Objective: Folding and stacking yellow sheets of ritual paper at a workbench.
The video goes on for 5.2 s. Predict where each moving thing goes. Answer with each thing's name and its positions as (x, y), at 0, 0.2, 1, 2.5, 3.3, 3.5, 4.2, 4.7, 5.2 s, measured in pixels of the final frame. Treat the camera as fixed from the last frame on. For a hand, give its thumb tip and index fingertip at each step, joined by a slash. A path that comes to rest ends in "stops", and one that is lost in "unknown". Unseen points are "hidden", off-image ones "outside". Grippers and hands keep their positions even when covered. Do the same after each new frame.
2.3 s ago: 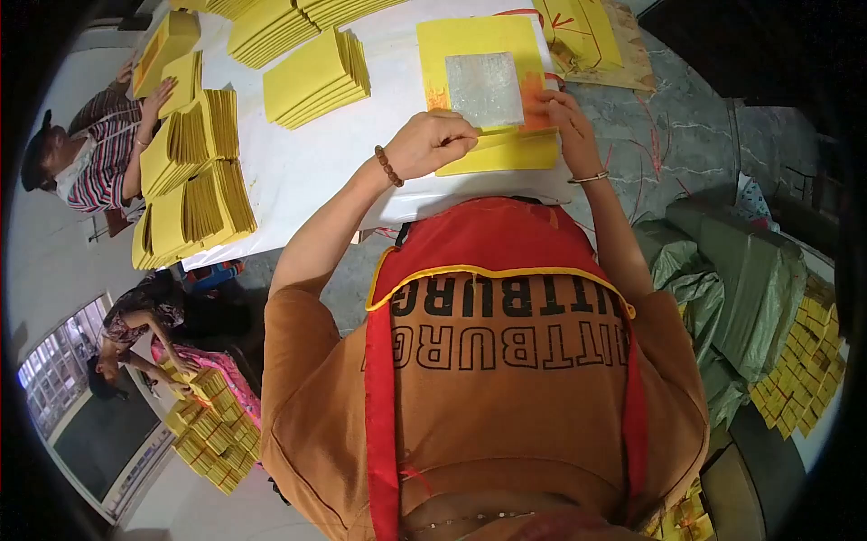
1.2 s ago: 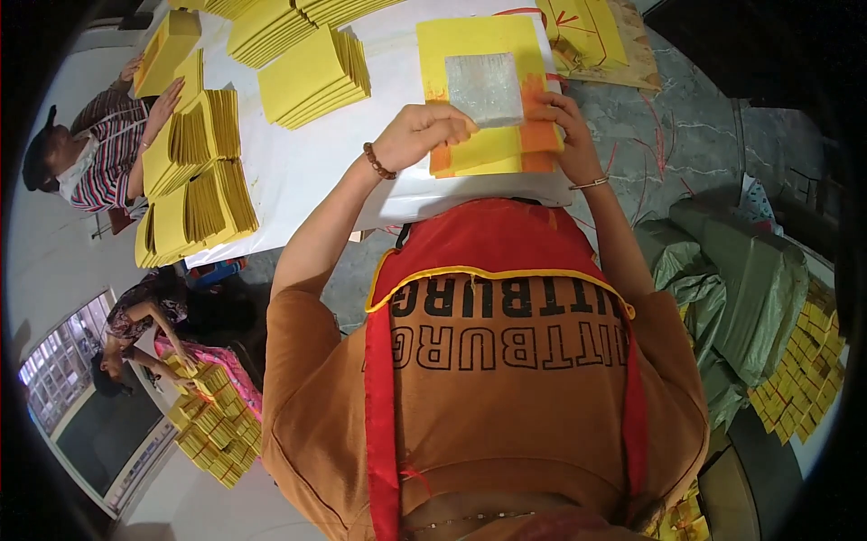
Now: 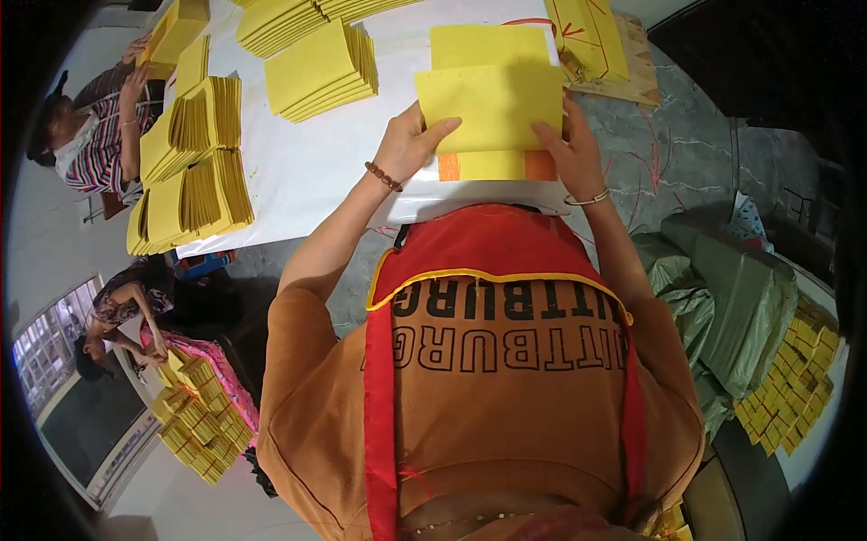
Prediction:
bunch of yellow ritual paper sheets: (490, 108) (492, 109) (500, 108) (474, 92) (320, 69) (319, 68) (308, 62) stops
left hand: (457, 123)/(449, 111) (460, 116)/(446, 106) (495, 109)/(483, 74) (461, 105)/(484, 75) (319, 98)/(340, 61) (337, 105)/(341, 60) (488, 176)/(502, 137) (487, 170)/(488, 150) (481, 141)/(480, 143)
right hand: (538, 125)/(538, 109) (538, 116)/(548, 92) (532, 112)/(540, 89) (572, 110)/(561, 94) (560, 122)/(556, 110) (556, 122)/(554, 109) (542, 132)/(543, 118) (556, 124)/(541, 122) (557, 120)/(541, 114)

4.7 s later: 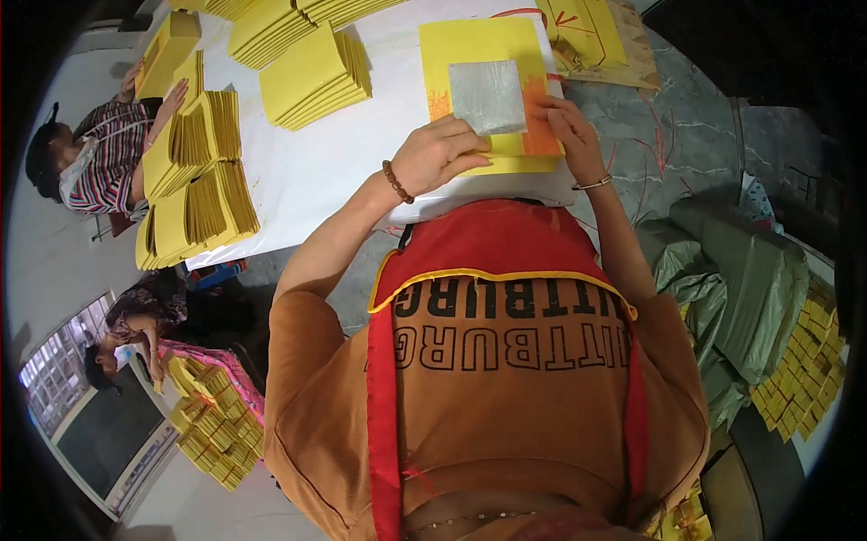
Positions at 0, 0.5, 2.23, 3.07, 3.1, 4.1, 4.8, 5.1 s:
bunch of yellow ritual paper sheets: (488, 96) (486, 95) (490, 59) stops
left hand: (485, 166)/(485, 146) (477, 137)/(477, 139) (441, 64)/(432, 77) (435, 59)/(426, 58) (435, 58)/(425, 58) (516, 100)/(518, 61) (486, 72)/(488, 40) (484, 81)/(489, 46)
right hand: (552, 115)/(537, 114) (553, 111)/(537, 106) (530, 80)/(536, 63) (526, 62)/(532, 47) (526, 62)/(532, 47) (527, 59)/(534, 53) (497, 71)/(505, 39) (496, 72)/(503, 42)

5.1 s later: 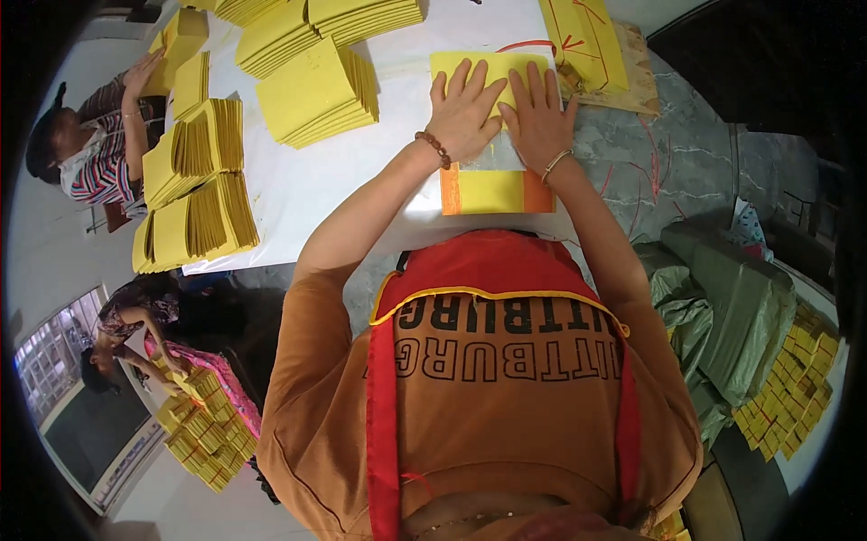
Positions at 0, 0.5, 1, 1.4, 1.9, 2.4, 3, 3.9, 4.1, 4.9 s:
bunch of yellow ritual paper sheets: (493, 91) (491, 91) (474, 89) (296, 83) (315, 86) (316, 87) (304, 90) stops
left hand: (492, 115)/(500, 79) (504, 128)/(503, 88) (471, 101)/(489, 69) (291, 104)/(300, 72) (312, 108)/(323, 79) (336, 124)/(323, 81) (346, 122)/(341, 83) (473, 199)/(478, 185) (466, 178)/(462, 174) (461, 174)/(464, 151)
right hand: (504, 105)/(514, 75) (534, 107)/(540, 78) (576, 104)/(575, 83) (569, 134)/(569, 114) (559, 146)/(553, 133) (571, 138)/(564, 124) (537, 155)/(550, 124) (540, 147)/(536, 138) (566, 137)/(536, 145) (533, 160)/(535, 145)

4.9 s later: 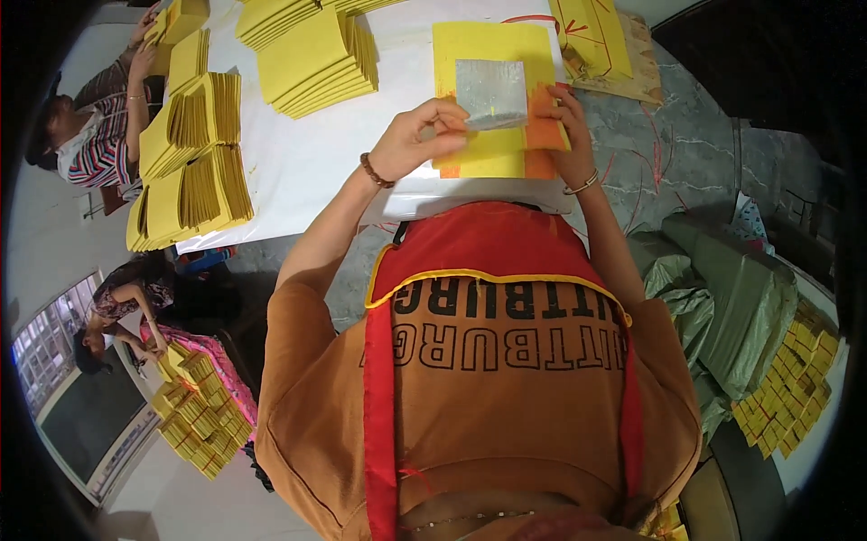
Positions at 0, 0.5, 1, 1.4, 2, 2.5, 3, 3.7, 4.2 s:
bunch of yellow ritual paper sheets: (493, 95) (495, 99) (493, 109) (486, 115) stops
left hand: (461, 138)/(464, 116) (451, 116)/(472, 101) (445, 130)/(441, 129) (440, 137)/(438, 126) (441, 131)/(436, 119) (439, 120)/(430, 112) (438, 123)/(429, 126) (445, 106)/(426, 80) (509, 138)/(516, 102)
right hand: (535, 130)/(537, 114) (540, 133)/(545, 117) (529, 136)/(532, 120) (522, 134)/(528, 112) (521, 123)/(527, 96) (527, 129)/(530, 106) stops

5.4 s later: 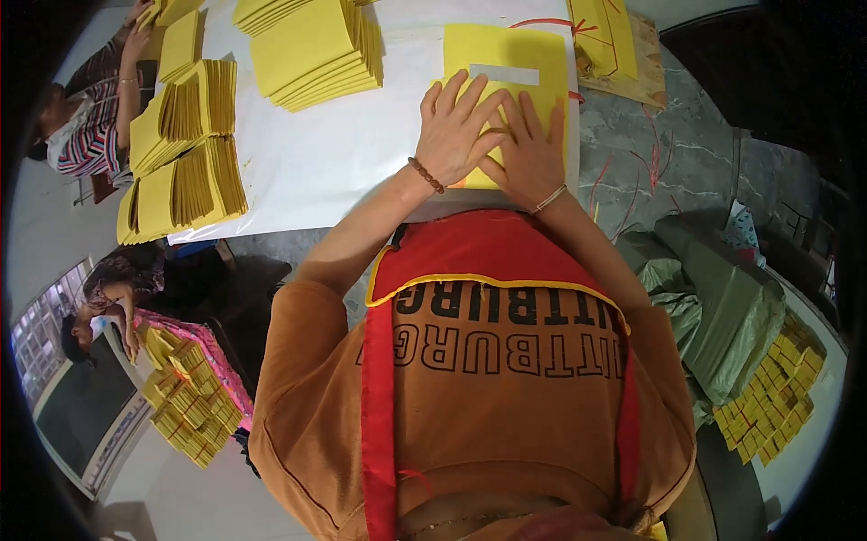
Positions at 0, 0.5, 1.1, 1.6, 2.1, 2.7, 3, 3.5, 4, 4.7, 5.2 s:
bunch of yellow ritual paper sheets: (493, 122) (485, 117) (292, 34) (316, 45) (314, 48) (314, 47) (313, 47) (320, 43) (323, 43) (322, 41) (313, 43)
left hand: (502, 135)/(499, 96) (502, 167)/(511, 120) (296, 57)/(301, 15) (326, 66)/(331, 35) (337, 69)/(333, 36) (328, 74)/(354, 55) (333, 74)/(353, 56) (340, 81)/(355, 61) (343, 88)/(355, 64) (354, 82)/(377, 59) (457, 120)/(466, 98)
right hand: (481, 155)/(495, 106) (521, 138)/(534, 97) (600, 154)/(598, 134) (573, 164)/(581, 150) (580, 162)/(586, 153) (580, 162)/(590, 155) (578, 161)/(589, 155) (581, 162)/(589, 155) (578, 161)/(587, 156) (574, 159)/(586, 152) (596, 154)/(596, 137)

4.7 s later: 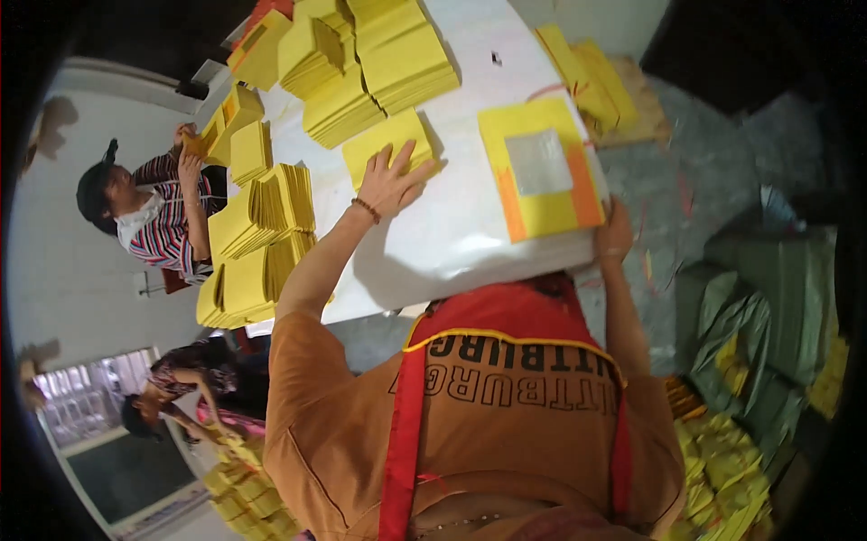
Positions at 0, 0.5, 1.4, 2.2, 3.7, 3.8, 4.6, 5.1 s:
left hand: (415, 181)/(430, 158) (505, 190)/(506, 170) (541, 232)/(540, 219) (532, 212)/(528, 207) (517, 182)/(504, 152) (524, 183)/(517, 150) (548, 204)/(549, 171) (546, 196)/(549, 162)
right hand: (605, 204)/(613, 195) (620, 190)/(616, 178) (584, 174)/(572, 178) (577, 194)/(572, 179) (576, 182)/(579, 165) (575, 182)/(579, 165) (555, 206)/(559, 169) (591, 152)/(583, 131)

